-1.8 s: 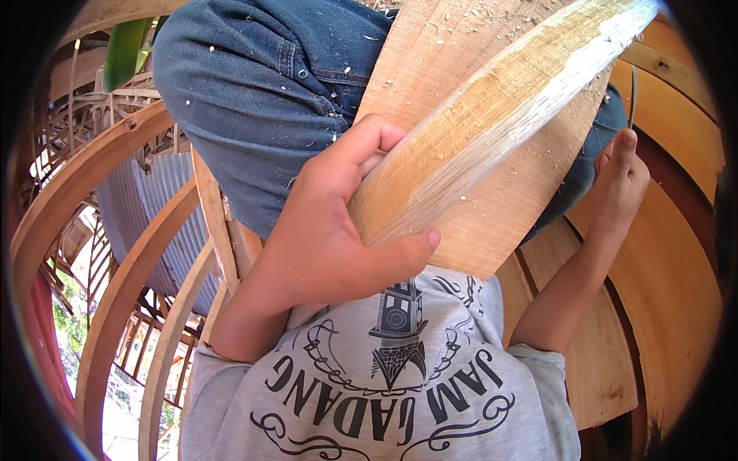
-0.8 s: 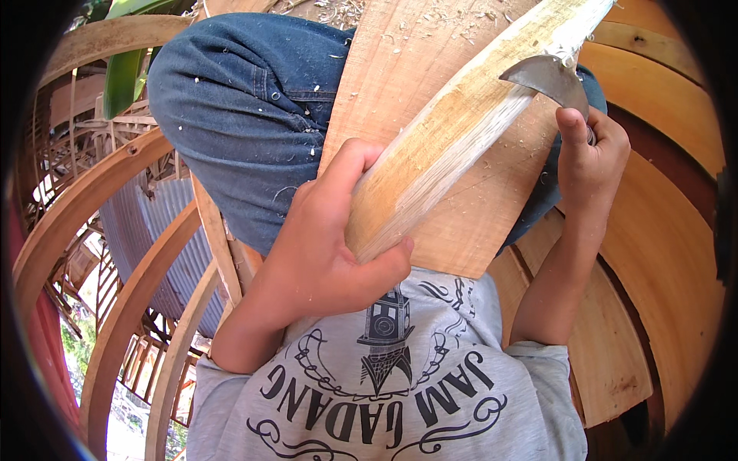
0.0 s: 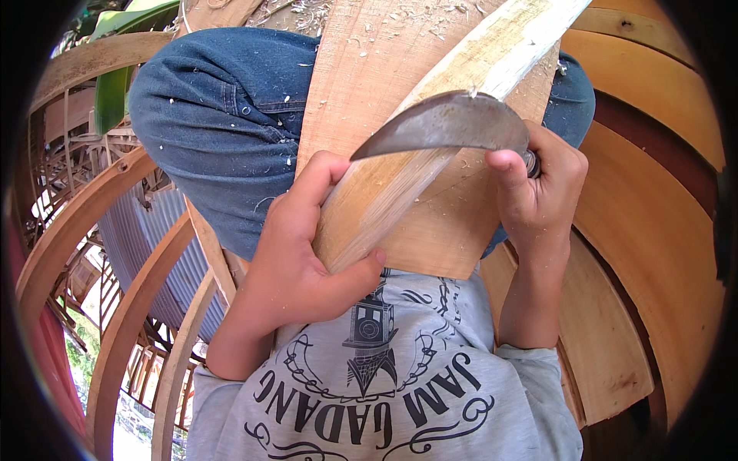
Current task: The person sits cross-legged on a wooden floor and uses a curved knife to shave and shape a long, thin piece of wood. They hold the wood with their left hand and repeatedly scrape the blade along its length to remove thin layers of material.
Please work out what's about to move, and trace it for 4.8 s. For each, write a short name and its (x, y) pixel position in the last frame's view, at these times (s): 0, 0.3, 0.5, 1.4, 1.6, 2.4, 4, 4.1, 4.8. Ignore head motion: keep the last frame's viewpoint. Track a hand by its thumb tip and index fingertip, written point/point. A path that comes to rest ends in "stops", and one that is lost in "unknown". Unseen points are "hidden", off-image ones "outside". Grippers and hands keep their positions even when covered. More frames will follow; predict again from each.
long thin piece of wood: (432, 115) (454, 114) (449, 118) (451, 120) (452, 119) (443, 121) (437, 126) (436, 121) (429, 128)
curved knife: (467, 122) (496, 121) (539, 82) (484, 129) (483, 135) (472, 143) (448, 182) (525, 77) (540, 81)
left hand: (379, 249)/(370, 174) (378, 259)/(377, 191) (377, 254)/(382, 189) (379, 264)/(395, 189) (375, 264)/(393, 193) (368, 255)/(375, 181) (377, 254)/(355, 178) (371, 251)/(354, 179) (368, 256)/(343, 184)
right hand: (490, 127)/(525, 148) (489, 149)/(528, 157) (514, 131)/(529, 148) (518, 145)/(523, 157) (485, 171)/(506, 170) (492, 158)/(509, 161) (481, 169)/(503, 176) (501, 139)/(512, 158) (509, 142)/(517, 156)

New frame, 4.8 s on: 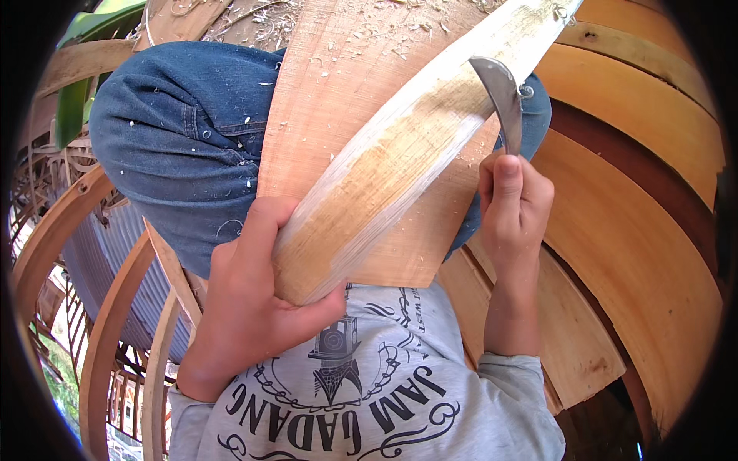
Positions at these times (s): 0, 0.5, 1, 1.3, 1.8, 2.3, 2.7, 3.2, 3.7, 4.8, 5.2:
long thin piece of wood: (395, 150) (408, 156) (393, 150) (363, 115) (387, 80) (382, 73) (355, 68) (340, 64) (351, 71) (326, 79) (322, 85)
curved knife: (505, 101) (418, 205) (490, 107) (467, 127) (381, 130) (518, 61) (388, 133) (390, 102) (329, 149) (355, 129) (501, 30)
left hand: (338, 276)/(311, 209) (340, 284)/(317, 214) (334, 274)/(314, 204) (286, 265)/(274, 205) (224, 268)/(227, 215) (226, 264)/(227, 209) (235, 255)/(226, 197) (240, 248)/(227, 191) (247, 244)/(231, 183) (242, 240)/(222, 183) (244, 238)/(219, 183)
right hand: (473, 162)/(478, 172) (493, 164)/(483, 185) (475, 158)/(472, 157) (462, 159)/(469, 154) (437, 115)/(468, 125) (477, 106)/(484, 124) (427, 141)/(455, 148) (434, 104)/(468, 125) (353, 171)/(407, 170) (393, 133)/(437, 145) (466, 77)/(480, 112)

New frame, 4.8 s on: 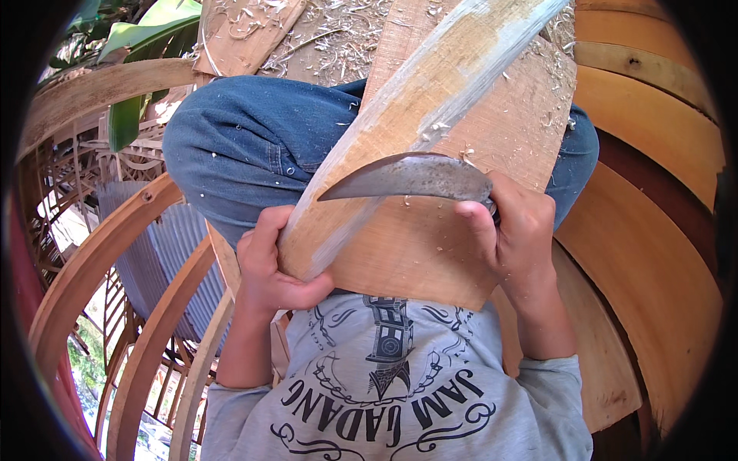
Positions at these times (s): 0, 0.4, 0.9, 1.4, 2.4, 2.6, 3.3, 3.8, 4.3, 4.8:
long thin piece of wood: (398, 121) (395, 127) (381, 133) (359, 117) (401, 102) (376, 102) (384, 99) (400, 90) (412, 78) (416, 72)
curved knife: (429, 176) (559, 84) (529, 64) (403, 148) (397, 172) (411, 148) (426, 121) (552, 75) (531, 67) (530, 67)
left hand: (317, 267)/(301, 215) (319, 264)/(299, 215) (322, 261)/(296, 212) (303, 274)/(291, 212) (324, 255)/(305, 205) (321, 251)/(300, 202) (328, 245)/(304, 199) (328, 244)/(305, 201) (331, 244)/(310, 203) (335, 241)/(311, 200)
right hand: (464, 185)/(500, 192) (530, 136)/(539, 162) (525, 112)/(549, 142) (421, 171)/(493, 167) (415, 192)/(475, 186) (432, 160)/(493, 166) (445, 138)/(498, 156) (552, 103)/(553, 150) (532, 99)/(535, 143) (531, 100)/(533, 145)

